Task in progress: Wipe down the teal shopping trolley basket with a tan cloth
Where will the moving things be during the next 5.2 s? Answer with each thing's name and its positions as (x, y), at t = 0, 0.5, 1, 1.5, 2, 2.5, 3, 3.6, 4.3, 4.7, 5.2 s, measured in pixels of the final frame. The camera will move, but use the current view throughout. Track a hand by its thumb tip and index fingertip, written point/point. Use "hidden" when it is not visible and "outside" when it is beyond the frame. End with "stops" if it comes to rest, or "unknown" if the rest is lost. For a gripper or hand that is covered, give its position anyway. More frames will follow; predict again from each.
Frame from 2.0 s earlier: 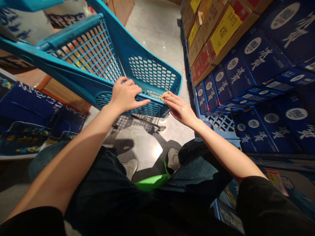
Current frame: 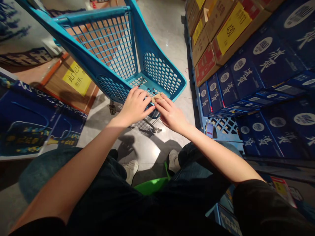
teal shopping trolley: (121, 66) (123, 60) stops
tan cloth: (156, 98) (159, 96) (158, 97) (164, 95) (166, 93) (168, 93) (171, 91) (169, 93) (160, 98) (167, 94) (171, 91)
right hand: (162, 113)/(151, 105) (163, 111)/(155, 103) (163, 110)/(155, 102) (166, 108)/(157, 101) (168, 108)/(158, 101) (170, 107)/(162, 100) (172, 103)/(164, 98) (170, 106)/(162, 100) (164, 113)/(154, 107) (169, 107)/(161, 101) (172, 104)/(164, 99)

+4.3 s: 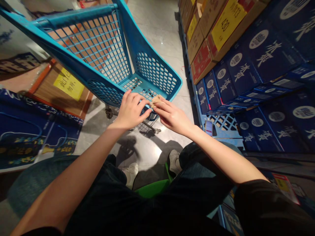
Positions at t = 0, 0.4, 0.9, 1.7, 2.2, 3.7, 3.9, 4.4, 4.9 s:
tan cloth: (155, 100) (163, 95) (166, 92) (156, 100) (157, 99) (165, 93) (156, 99) (160, 97) (163, 94)
right hand: (160, 116)/(149, 109) (165, 109)/(156, 103) (168, 105)/(159, 101) (160, 115)/(150, 109) (161, 114)/(152, 108) (166, 107)/(158, 102) (160, 115)/(151, 108) (163, 112)/(154, 106) (166, 108)/(157, 102)

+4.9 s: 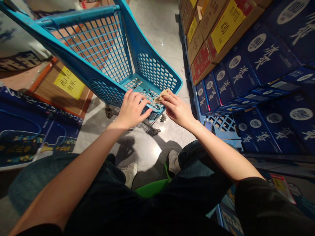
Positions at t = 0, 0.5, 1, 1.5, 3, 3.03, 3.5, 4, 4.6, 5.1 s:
tan cloth: (164, 94) (167, 92) (167, 93) (159, 98) (158, 99) (157, 99) (162, 97) (166, 94) (160, 97) (162, 96)
right hand: (166, 108)/(158, 102) (169, 104)/(161, 99) (167, 105)/(159, 100) (163, 110)/(154, 105) (162, 113)/(153, 106) (162, 113)/(153, 107) (164, 111)/(155, 105) (166, 110)/(158, 102) stops

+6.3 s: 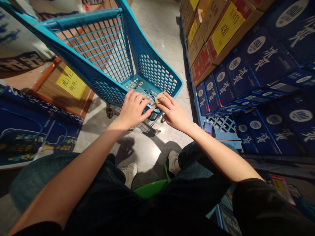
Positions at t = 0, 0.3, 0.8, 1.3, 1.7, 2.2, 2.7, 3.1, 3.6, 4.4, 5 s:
tan cloth: (159, 98) (168, 92) (162, 96) (160, 98) (159, 98) (163, 96) (167, 92) (167, 93) (159, 99) (165, 94) (165, 94)
right hand: (167, 113)/(155, 105) (174, 105)/(162, 97) (169, 111)/(157, 102) (166, 111)/(156, 103) (164, 114)/(154, 104) (167, 111)/(157, 102) (170, 108)/(161, 98) (172, 105)/(162, 97) (166, 112)/(155, 105) (170, 109)/(159, 101) (169, 109)/(159, 101)

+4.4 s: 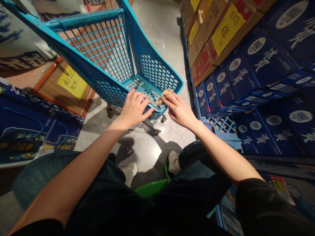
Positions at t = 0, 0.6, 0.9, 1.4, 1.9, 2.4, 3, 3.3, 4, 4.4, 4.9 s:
tan cloth: (165, 94) (166, 94) (164, 95) (158, 99) (161, 98) (164, 95) (166, 95) (158, 101) (162, 97) (168, 95) (170, 93)
right hand: (170, 109)/(160, 101) (169, 109)/(160, 101) (169, 108)/(159, 101) (164, 114)/(153, 107) (165, 113)/(155, 105) (169, 109)/(159, 101) (169, 109)/(159, 101) (167, 111)/(156, 104) (170, 112)/(157, 104) (175, 110)/(163, 101) (177, 110)/(165, 99)

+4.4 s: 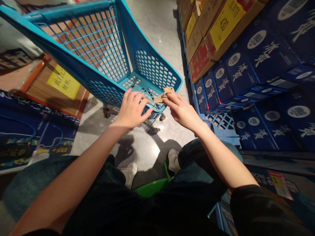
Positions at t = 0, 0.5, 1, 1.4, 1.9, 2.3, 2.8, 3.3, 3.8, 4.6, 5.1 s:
teal shopping trolley: (109, 60) (111, 59) (111, 60) (111, 60) (111, 60) (110, 60) (109, 61) (111, 62) (118, 64) (139, 65) (146, 66)
tan cloth: (166, 94) (168, 91) (168, 92) (162, 96) (161, 97) (162, 95) (162, 95) (166, 91) (169, 90) (166, 92) (168, 93)
left hand: (150, 109)/(150, 104) (149, 110)/(151, 104) (149, 110)/(150, 104) (150, 109)/(149, 104) (150, 109)/(150, 104) (151, 109)/(153, 103) (159, 109)/(156, 109) (162, 112)/(161, 109) (159, 113)/(156, 118) (149, 110)/(144, 111) (150, 108)/(143, 109)
right hand: (173, 109)/(161, 100) (175, 109)/(163, 99) (173, 112)/(162, 101) (168, 115)/(158, 105) (167, 116)/(156, 107) (166, 113)/(157, 104) (166, 113)/(157, 104) (168, 111)/(161, 102) (171, 110)/(164, 100) (170, 110)/(162, 102) (170, 108)/(163, 103)

